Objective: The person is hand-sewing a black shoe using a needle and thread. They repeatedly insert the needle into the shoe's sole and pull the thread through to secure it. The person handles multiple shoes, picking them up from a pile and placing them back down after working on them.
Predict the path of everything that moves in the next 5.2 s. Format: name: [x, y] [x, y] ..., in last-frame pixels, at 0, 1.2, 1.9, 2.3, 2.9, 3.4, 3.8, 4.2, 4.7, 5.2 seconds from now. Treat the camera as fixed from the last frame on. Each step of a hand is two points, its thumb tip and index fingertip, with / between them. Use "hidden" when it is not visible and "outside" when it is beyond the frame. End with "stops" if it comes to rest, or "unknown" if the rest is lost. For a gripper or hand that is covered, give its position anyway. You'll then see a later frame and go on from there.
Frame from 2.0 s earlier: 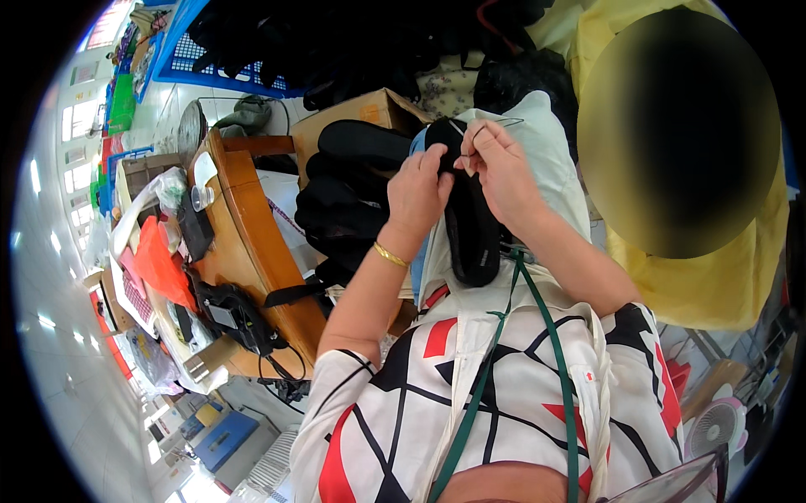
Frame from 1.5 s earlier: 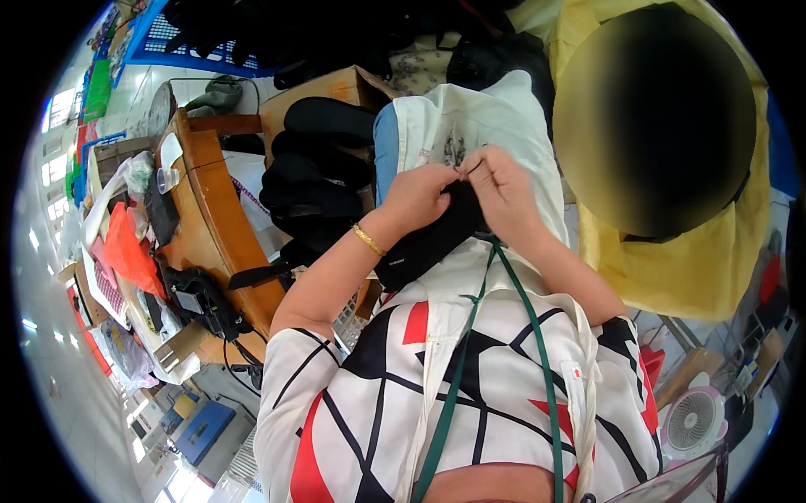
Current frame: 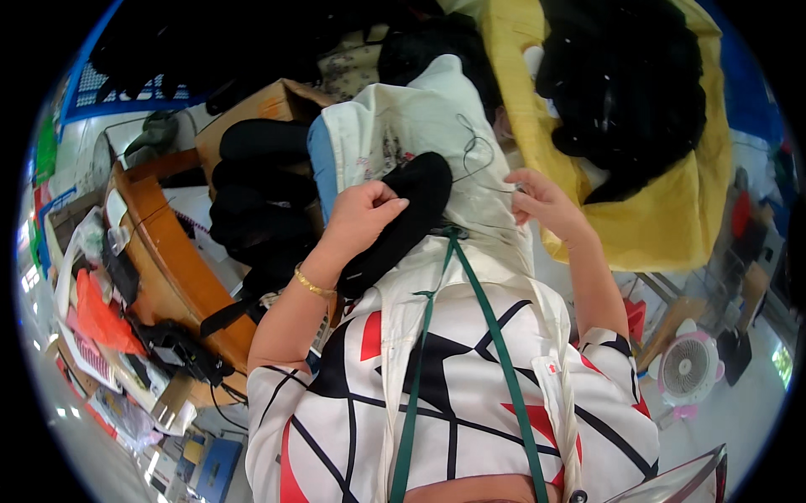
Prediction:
black cloth shoe: [401, 220] [406, 220] [398, 197] [405, 217] [395, 233] [390, 237] [398, 221] [402, 217] [405, 221] [410, 206]
needle with black thread: [511, 190] [531, 215] [567, 205] [606, 227] [403, 185] [396, 186] [549, 173] [635, 174] [626, 181] [655, 169]
left hand: [402, 204]/[392, 207] [403, 197]/[394, 194] [471, 227]/[473, 207] [411, 199]/[389, 206] [397, 198]/[392, 202] [393, 195]/[394, 197] [381, 196]/[383, 201] [374, 190]/[375, 195] [392, 204]/[376, 210] [407, 185]/[391, 173]
right hand: [514, 196]/[506, 184] [528, 220]/[530, 214] [579, 200]/[574, 187] [618, 211]/[617, 210] [427, 184]/[417, 182] [399, 178]/[400, 176] [595, 120]/[593, 123] [656, 170]/[651, 169] [641, 175]/[638, 178] [655, 170]/[655, 171]

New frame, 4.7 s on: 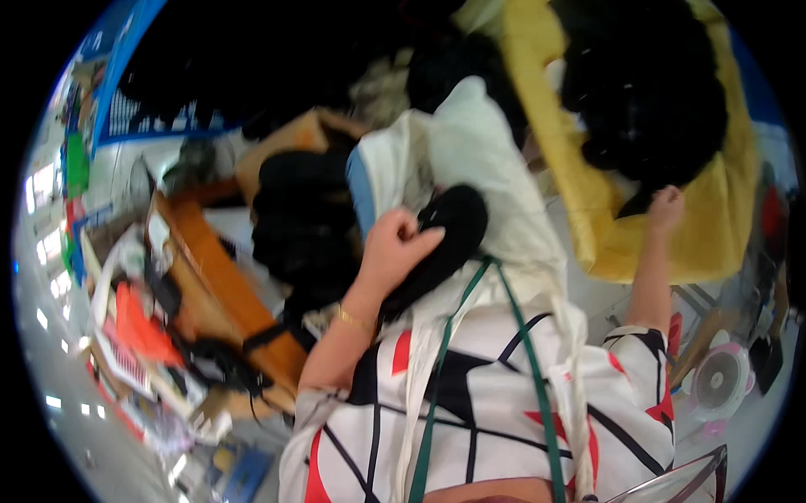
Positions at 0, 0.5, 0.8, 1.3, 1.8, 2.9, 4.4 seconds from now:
black cloth shoe: [438, 249] [444, 233] [444, 232] [447, 249] [449, 241] stops
needle with black thread: [655, 192] [681, 178] [716, 211] [505, 216] [475, 239] [474, 200] hidden
left hand: [426, 232]/[410, 238] [440, 213]/[424, 202] [440, 209]/[430, 192] [443, 212]/[443, 203] [468, 229]/[457, 239] [446, 228]/[443, 225] [449, 210]/[444, 209]
right hand: [669, 185]/[666, 188] [680, 180]/[681, 181] [714, 214]/[715, 211] [511, 226]/[512, 217] [482, 262]/[482, 253] [482, 191]/[481, 195] unknown

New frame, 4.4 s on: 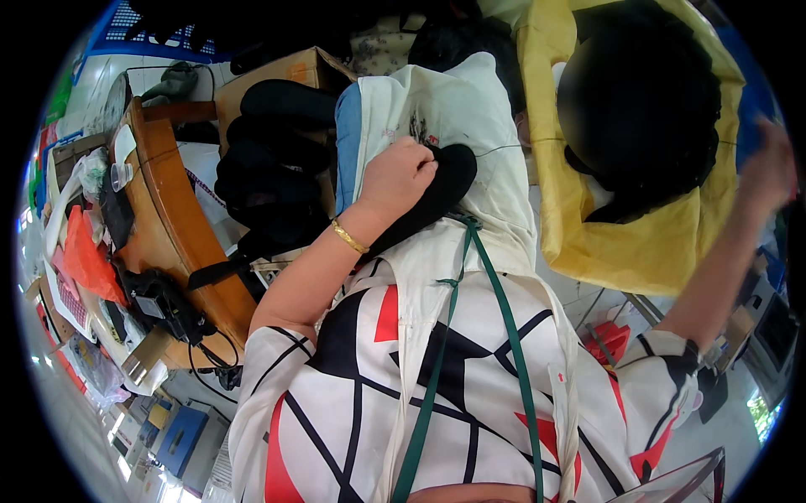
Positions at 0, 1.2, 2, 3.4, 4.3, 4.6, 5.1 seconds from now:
black cloth shoe: [428, 199] [419, 201] [417, 205] [422, 166] hidden hidden hidden
needle with black thread: hidden [480, 137] [488, 130] [494, 126] [582, 131] [536, 136] [440, 153]
thread snips with green strap: [463, 219] [479, 190] [451, 171] [480, 203] stops
small black fabric bow: hidden hidden hidden hidden [431, 161] [413, 159] [409, 167]
left hand: [433, 167]/[427, 165] [429, 158]/[428, 160] [430, 160]/[429, 163] [422, 173]/[417, 181] [420, 167]/[420, 162] [397, 164]/[401, 160] [382, 174]/[394, 165]

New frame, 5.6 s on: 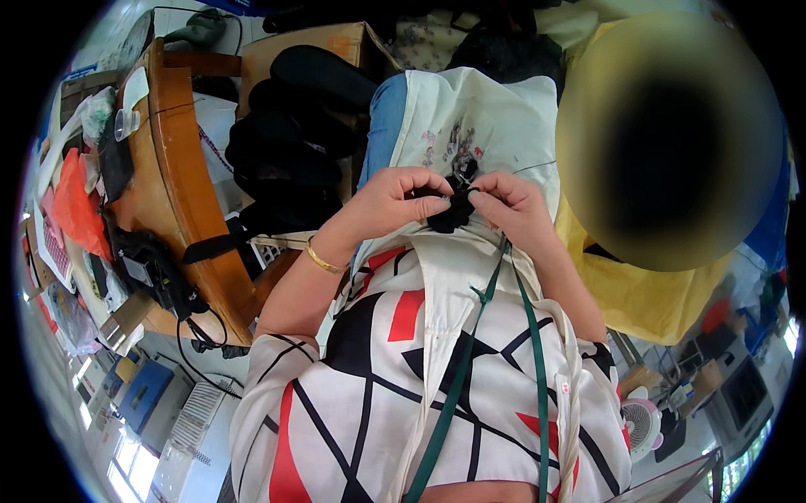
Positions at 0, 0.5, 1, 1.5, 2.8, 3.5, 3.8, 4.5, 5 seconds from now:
black cloth shoe: [321, 75] [321, 75] [321, 75] [321, 75] [321, 75] [321, 75] [323, 75] [342, 29] [410, 178]
needle with black thread: [471, 187] [460, 224] [459, 229] [458, 231] [541, 192] [494, 162] [478, 146] [498, 159] [515, 152]
small black fabric bow: [451, 196] [449, 230] [450, 236] [453, 248] [433, 197] [449, 171] [461, 161] [483, 168] [499, 161]
left hand: [441, 209]/[449, 198] [441, 234]/[448, 218] [442, 244]/[448, 225] [446, 250]/[452, 236] [437, 206]/[436, 193] [450, 178]/[446, 171] [359, 84]/[340, 93] [362, 55]/[339, 47] [434, 218]/[418, 180]
right hand: [471, 198]/[467, 197] [480, 225]/[470, 217] [480, 232]/[469, 225] [468, 242]/[466, 238] [563, 174]/[558, 186] [514, 172]/[516, 158] [477, 157]/[481, 153] [500, 167]/[502, 163] [515, 161]/[511, 158]

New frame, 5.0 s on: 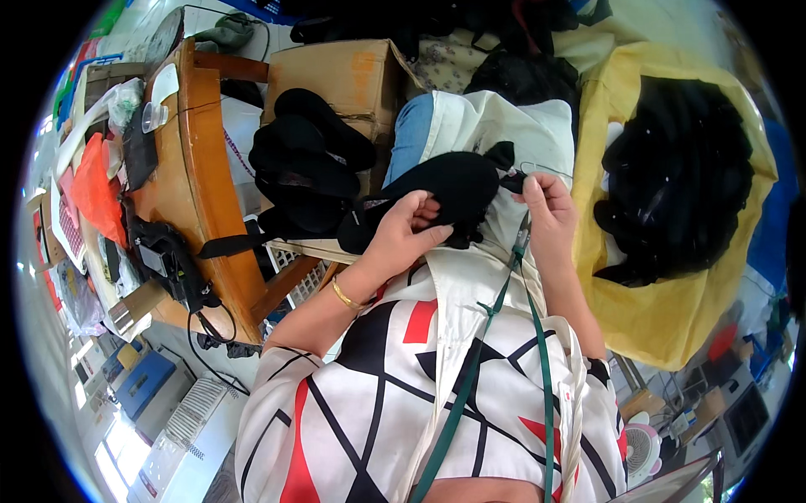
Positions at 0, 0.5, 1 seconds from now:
black cloth shoe: [426, 195] [435, 182] [442, 177]
needle with black thread: [526, 174] [481, 199] [462, 189]
small black fabric bow: [511, 182] [477, 211] [477, 216]
left hand: [447, 234]/[433, 197] [443, 188]/[441, 188] [453, 183]/[454, 172]
right hand: [527, 182]/[522, 179] [473, 206]/[472, 199] [475, 203]/[473, 197]

